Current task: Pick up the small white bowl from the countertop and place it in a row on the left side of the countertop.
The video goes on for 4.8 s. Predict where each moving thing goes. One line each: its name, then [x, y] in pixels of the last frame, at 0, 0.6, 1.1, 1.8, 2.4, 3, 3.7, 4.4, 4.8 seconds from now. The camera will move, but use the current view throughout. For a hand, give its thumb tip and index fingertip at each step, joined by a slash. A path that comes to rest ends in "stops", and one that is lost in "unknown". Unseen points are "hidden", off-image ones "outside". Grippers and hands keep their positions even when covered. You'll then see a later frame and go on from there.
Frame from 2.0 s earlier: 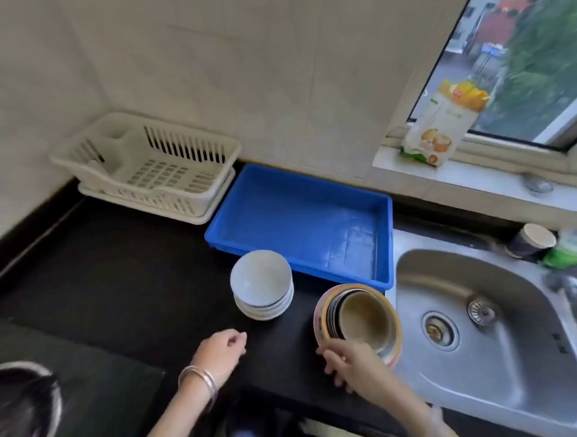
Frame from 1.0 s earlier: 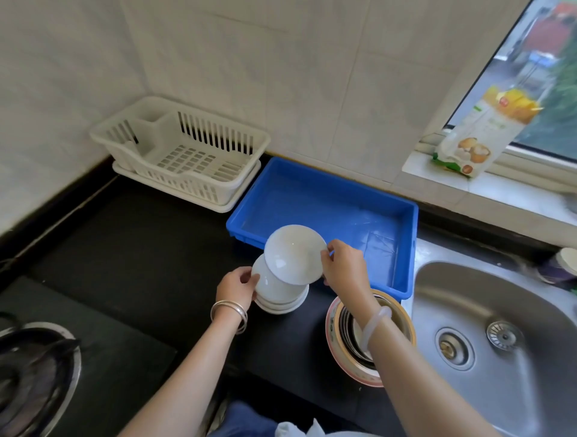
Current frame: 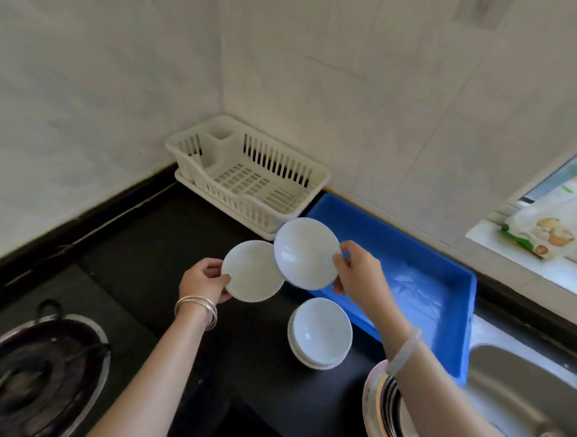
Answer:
small white bowl: [307, 253] [203, 218] [191, 217] [181, 208] [165, 191] stops
small white bowl: [252, 270] [151, 241] [139, 236] [135, 228] [125, 215] stops
small white bowl: [322, 331] [322, 331] hidden hidden hidden hidden [320, 330] [337, 320] [347, 315]
small white bowl: hidden hidden hidden hidden hidden hidden [313, 362] [308, 339] [314, 336]
left hand: [229, 276]/[228, 262] [134, 255]/[125, 248] [124, 250]/[113, 245] [130, 243]/[123, 246] [124, 228]/[116, 232] [139, 234]/[129, 235] [297, 318]/[294, 307] [298, 321]/[293, 308] [295, 315]/[298, 307]
right hand: [340, 253]/[332, 255] [223, 221]/[220, 220] [206, 224]/[208, 218] [194, 215]/[201, 209] [176, 199]/[184, 194] [185, 194]/[187, 196] [339, 316]/[338, 310] [369, 314]/[370, 317] [379, 313]/[372, 304]

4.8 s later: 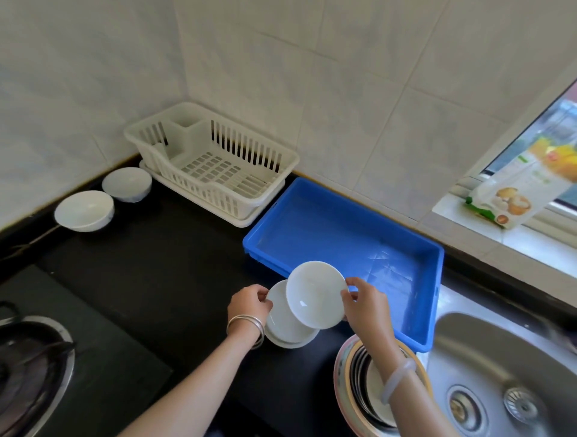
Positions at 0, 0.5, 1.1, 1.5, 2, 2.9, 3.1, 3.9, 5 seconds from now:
small white bowl: [317, 295] [276, 255] [178, 228] [167, 219] [167, 218] [157, 203] stops
small white bowl: [284, 317] [235, 274] [129, 254] [119, 244] [118, 242] [116, 235] stops
small white bowl: [291, 343] [291, 343] [291, 343] [291, 343] [291, 343] [291, 343] [291, 343] [291, 343] [309, 295]
left hand: [266, 298]/[269, 291] [212, 273]/[214, 263] [107, 268]/[104, 260] [98, 258]/[92, 253] [100, 259]/[93, 257] [111, 253]/[102, 256] [109, 254]/[102, 256] [232, 304]/[234, 298] [268, 320]/[264, 307]
right hand: [347, 289]/[341, 281] [308, 252]/[301, 245] [201, 228]/[203, 222] [189, 222]/[192, 215] [186, 220]/[192, 217] [172, 211]/[180, 207] [173, 207]/[181, 206] [284, 272]/[284, 269] [335, 291]/[332, 285]

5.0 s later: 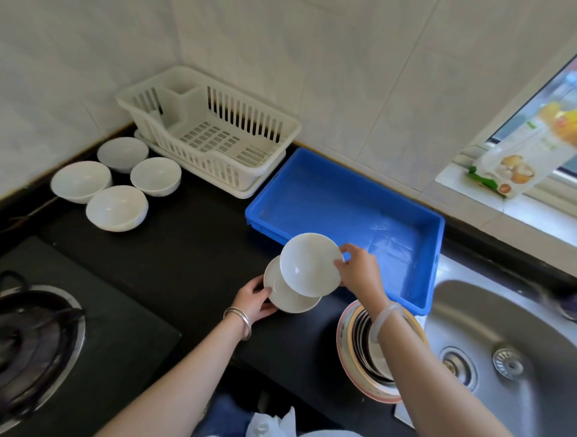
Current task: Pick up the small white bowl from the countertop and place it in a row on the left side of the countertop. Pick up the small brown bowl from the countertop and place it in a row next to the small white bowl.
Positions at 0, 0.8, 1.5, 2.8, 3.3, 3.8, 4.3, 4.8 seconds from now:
small white bowl: [312, 264] [230, 219] [205, 206] [194, 198] stops
white bowl with blue marking: [288, 290] [172, 247] [153, 236] stops
small brown bowl: hidden hidden hidden hidden [392, 343] [391, 345] [398, 346] [405, 349]
left hand: [272, 287]/[268, 275] [154, 267]/[146, 262] [141, 256]/[132, 253] [192, 268]/[186, 263] [356, 317]/[355, 310] [367, 331]/[371, 317] [368, 320]/[369, 321] [374, 321]/[373, 322]
right hand: [339, 259]/[335, 253] [249, 217]/[250, 211] [222, 210]/[224, 203] [243, 213]/[239, 214] [401, 303]/[396, 300] [414, 338]/[421, 339] [423, 331]/[426, 332] [431, 338]/[435, 343]

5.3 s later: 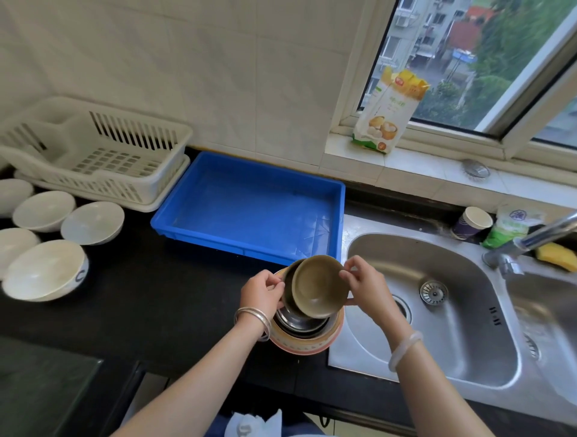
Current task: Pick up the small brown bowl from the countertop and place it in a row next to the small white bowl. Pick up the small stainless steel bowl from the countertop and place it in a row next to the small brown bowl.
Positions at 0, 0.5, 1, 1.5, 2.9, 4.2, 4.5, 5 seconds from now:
small brown bowl: [320, 287] [259, 251] [155, 242] [133, 249] stops
small brown bowl: [289, 288] [226, 269] [117, 288] [101, 297] stops
small stainless steel bowl: [300, 321] [300, 321] [300, 321] [300, 321] [300, 321] [320, 293] [314, 278] [247, 257]
small stainless steel bowl: hidden hidden hidden hidden hidden [292, 309] [288, 300] [217, 286]
left hand: [282, 282]/[281, 285] [203, 272]/[205, 274] [89, 309]/[86, 309] [74, 317]/[70, 317] [216, 283]/[219, 278] [279, 286]/[280, 288] [268, 281]/[270, 282] [185, 289]/[183, 289]
right hand: [342, 272]/[344, 276] [282, 238]/[283, 240] [182, 239]/[181, 236] [161, 248]/[160, 244] [284, 257]/[282, 258] [346, 286]/[343, 282] [342, 274]/[336, 272] [274, 254]/[267, 251]

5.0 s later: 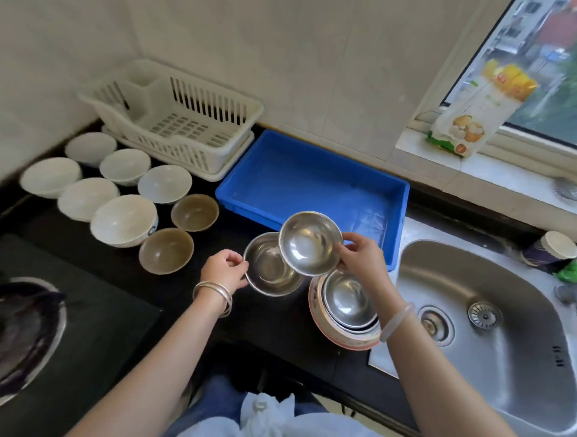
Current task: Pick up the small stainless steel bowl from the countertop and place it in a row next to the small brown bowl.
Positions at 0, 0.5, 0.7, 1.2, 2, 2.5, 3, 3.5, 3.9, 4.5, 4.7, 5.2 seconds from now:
small stainless steel bowl: [311, 243] [242, 238] [235, 237] stops
small stainless steel bowl: [272, 265] [214, 284] [208, 282] [212, 281] [209, 278] stops
small stainless steel bowl: [349, 298] [349, 298] [349, 298] [349, 298] [349, 298] [349, 298] [357, 298] [373, 294] [383, 293] [393, 289] [395, 277] [310, 246]
stainless steel bowl: hidden hidden hidden hidden hidden hidden hidden [338, 309] [344, 304] [351, 294] [344, 286] [280, 297]
left hand: [245, 263]/[244, 262] [184, 294]/[182, 293] [179, 292]/[177, 289] [184, 289]/[180, 287] [177, 278]/[176, 271] [297, 274]/[297, 268] [326, 287]/[329, 272] [332, 290]/[327, 272] [330, 280]/[330, 269] [335, 263]/[334, 268] [322, 257]/[324, 262] [252, 282]/[249, 282]
right hand: [336, 245]/[330, 240] [262, 246]/[260, 240] [255, 245]/[253, 238] [255, 242]/[257, 237] [263, 235]/[264, 234] [370, 286]/[380, 272] [379, 296]/[383, 287] [396, 297]/[395, 306] [406, 301]/[401, 308] [411, 291]/[405, 294] [410, 278]/[405, 283] [331, 245]/[328, 251]

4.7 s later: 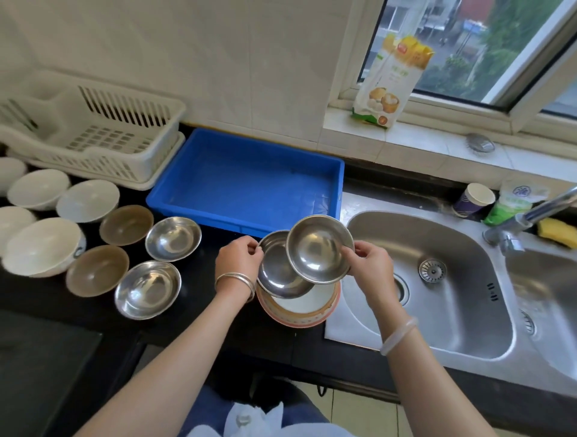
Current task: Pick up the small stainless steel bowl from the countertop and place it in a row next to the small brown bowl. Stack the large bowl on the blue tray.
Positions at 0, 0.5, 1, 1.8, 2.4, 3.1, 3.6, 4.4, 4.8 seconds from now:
small stainless steel bowl: [320, 249] [242, 235] [220, 247] stops
stainless steel bowl: [280, 268] [223, 291] [213, 305] [212, 304] [212, 304] [201, 296] stops
large orange-rimmed white bowl: [302, 294] [302, 294] [302, 294] [302, 294] [302, 294] [297, 278] [290, 282] [322, 279] [369, 323]
left hand: [258, 245]/[261, 249] [190, 283]/[190, 284] [183, 306]/[179, 309] [181, 312]/[181, 314] [175, 313]/[176, 307] [257, 273]/[254, 266] [257, 272]/[260, 266] [288, 257]/[293, 253] [335, 298]/[339, 294]
right hand: [342, 247]/[337, 253] [267, 231]/[265, 238] [250, 244]/[248, 246] [249, 246]/[250, 246] [250, 244]/[247, 245] [329, 256]/[333, 248] [325, 279]/[323, 283] [358, 291]/[353, 299] [408, 338]/[406, 343]

